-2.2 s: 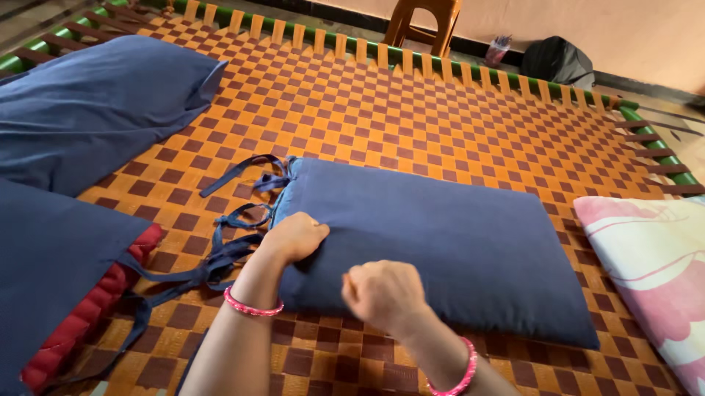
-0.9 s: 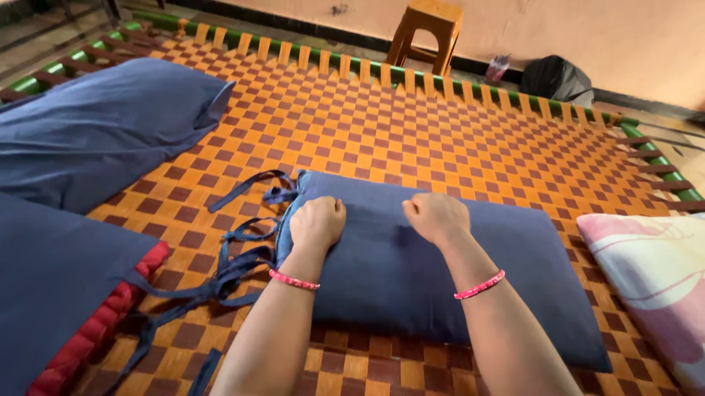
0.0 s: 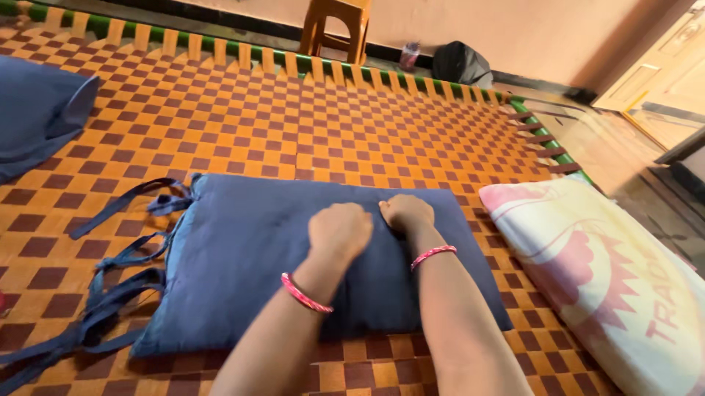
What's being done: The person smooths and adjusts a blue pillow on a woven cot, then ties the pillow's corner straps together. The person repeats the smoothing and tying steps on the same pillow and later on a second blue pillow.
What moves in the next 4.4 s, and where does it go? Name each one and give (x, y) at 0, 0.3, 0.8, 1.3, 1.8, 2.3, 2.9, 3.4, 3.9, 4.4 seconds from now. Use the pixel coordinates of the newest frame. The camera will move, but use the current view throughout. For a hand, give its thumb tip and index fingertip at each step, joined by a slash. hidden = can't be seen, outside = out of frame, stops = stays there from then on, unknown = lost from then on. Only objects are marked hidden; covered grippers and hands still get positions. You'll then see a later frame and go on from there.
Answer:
blue pillow with tie straps: (319, 259) (313, 272) (307, 269) (310, 268) (313, 268) (332, 271) (335, 278) (332, 285) (323, 281) (334, 279)
left hand: (365, 215)/(356, 225) (395, 239)/(382, 255) (424, 242)/(413, 256) (452, 285)/(432, 294) (440, 295)/(425, 304) (364, 234)/(352, 198) (351, 258)/(333, 226) (347, 222)/(339, 197) (316, 217)/(284, 195) (217, 205)/(173, 181)
right hand: (383, 206)/(390, 213) (418, 189)/(423, 198) (439, 210)/(447, 231) (449, 255)/(461, 275) (451, 283)/(461, 301) (390, 251)/(393, 230) (357, 285)/(366, 249) (361, 212)/(356, 188) (379, 220)/(389, 206) (454, 216)/(474, 206)

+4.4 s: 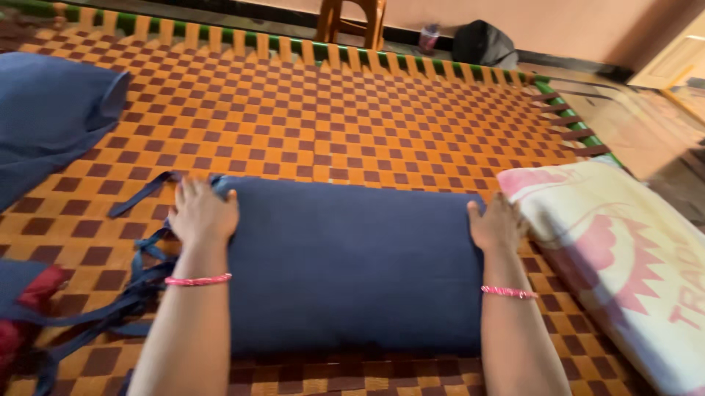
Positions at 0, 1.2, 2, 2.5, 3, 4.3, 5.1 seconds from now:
blue pillow with tie straps: (347, 264) (348, 276) (339, 294) (340, 284) (362, 278) (383, 305) (363, 344)
left hand: (235, 191)/(193, 167) (181, 278)/(148, 266) outside/(272, 320) (209, 382)/(204, 301) (204, 344)/(228, 298) (430, 236)/(395, 235) (508, 316)/(449, 311)
right hand: (469, 204)/(490, 193) (483, 261)/(479, 244) (445, 345)/(471, 300) (436, 358)/(467, 293) (495, 343)/(485, 301) (422, 225)/(454, 216) (518, 285)/(532, 287)

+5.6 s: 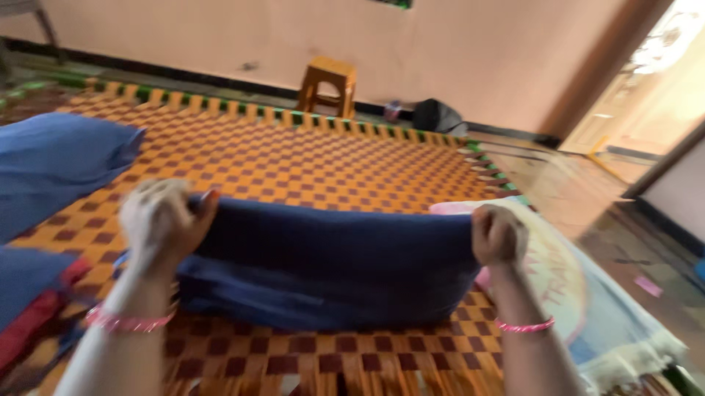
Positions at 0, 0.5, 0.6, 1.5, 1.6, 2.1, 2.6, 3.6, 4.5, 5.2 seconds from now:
blue pillow with tie straps: (325, 262) (326, 268) (325, 265) (333, 267) (334, 270) (317, 279) (323, 265) (312, 269) (315, 274) (311, 266)
left hand: (223, 189)/(193, 197) (290, 208)/(261, 193) (331, 218)/(304, 200) (203, 193)/(187, 211) (207, 199)/(188, 219) (334, 248)/(304, 224) (126, 206)/(100, 187) (317, 278)/(302, 246) (287, 327)/(304, 295) (225, 327)/(248, 275)
right hand: (478, 210)/(478, 217) (385, 232)/(406, 201) (347, 248)/(369, 205) (462, 206)/(469, 213) (465, 208)/(470, 216) (341, 264)/(353, 231) (464, 216)/(486, 209) (323, 276)/(321, 253) (343, 335)/(322, 301) (343, 317)/(321, 290)

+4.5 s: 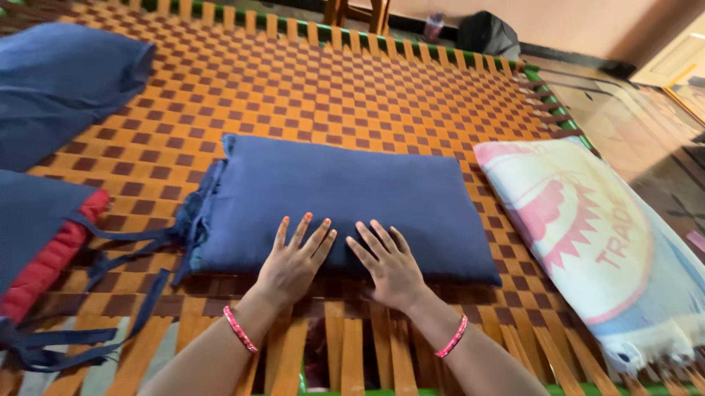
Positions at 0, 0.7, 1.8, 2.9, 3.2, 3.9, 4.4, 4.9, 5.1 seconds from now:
blue pillow with tie straps: (344, 209) (339, 201) (352, 179) (340, 202) (338, 201) (347, 192) (332, 198) stops
left hand: (314, 261)/(331, 230) (250, 257)/(273, 206) (241, 219)/(250, 182) (230, 245)/(236, 204) (295, 242)/(308, 213) (379, 233)/(387, 210) (425, 245)/(439, 216) (431, 250)/(450, 216) (461, 245)/(475, 211)
right hand: (371, 273)/(351, 238) (371, 255)/(349, 227) (274, 207)/(259, 186) (351, 252)/(334, 216) (362, 240)/(339, 220) (440, 244)/(409, 218) (473, 253)/(450, 220) (473, 231)/(468, 227) (474, 232)/(466, 228)

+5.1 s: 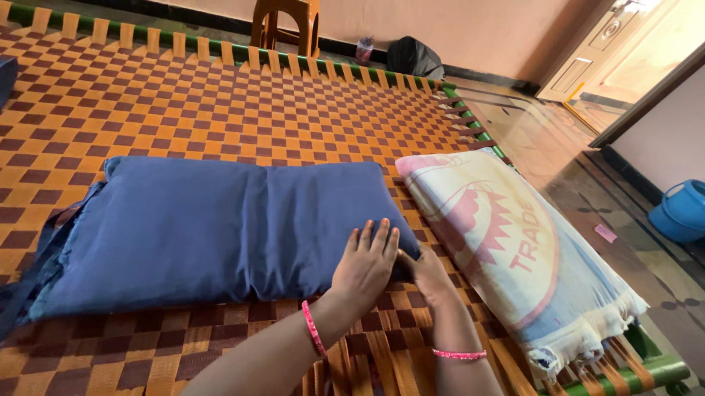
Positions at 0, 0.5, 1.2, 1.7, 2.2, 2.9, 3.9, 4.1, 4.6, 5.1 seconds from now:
blue pillow with tie straps: (240, 229) (239, 228) (278, 172) (269, 171) (271, 171) (256, 178) (257, 174) (258, 173) (267, 174) (285, 173)
left hand: (381, 265)/(393, 228) (389, 315)/(404, 276) (243, 290)/(273, 258) (254, 268)/(262, 231) (261, 272)/(265, 230) (280, 265)/(289, 228) (315, 256)/(327, 214) (266, 264)/(285, 221) (262, 271)/(279, 233) (258, 269)/(269, 237)
right hand: (396, 249)/(392, 245) (388, 233)/(388, 240) (326, 275)/(326, 265) (307, 264)/(281, 247) (304, 255)/(280, 243) (322, 260)/(295, 239) (357, 238)/(337, 221) (371, 241)/(346, 215) (336, 236)/(311, 224) (304, 260)/(278, 242)

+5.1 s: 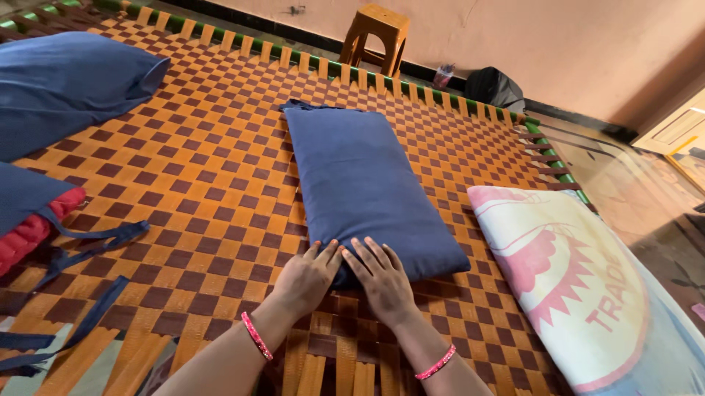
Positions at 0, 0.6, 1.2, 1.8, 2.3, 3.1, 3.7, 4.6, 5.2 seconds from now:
blue pillow with tie straps: (363, 189) (358, 195) (345, 194) (329, 199) (320, 191) (321, 217) (317, 214) (311, 210) (328, 223)
left hand: (323, 272)/(337, 245) (340, 285)/(360, 254) (279, 263)/(308, 221) (291, 271)/(320, 254) (354, 253)/(359, 219) (265, 267)/(294, 244) (357, 263)/(367, 241) (356, 269)/(372, 248) (343, 273)/(354, 247)
right hand: (366, 273)/(347, 251) (431, 263)/(415, 241) (369, 278)/(338, 257) (344, 304)/(331, 278) (362, 278)/(368, 252) (391, 283)/(372, 244) (397, 276)/(375, 250) (407, 269)/(383, 245) (391, 289)/(366, 251)

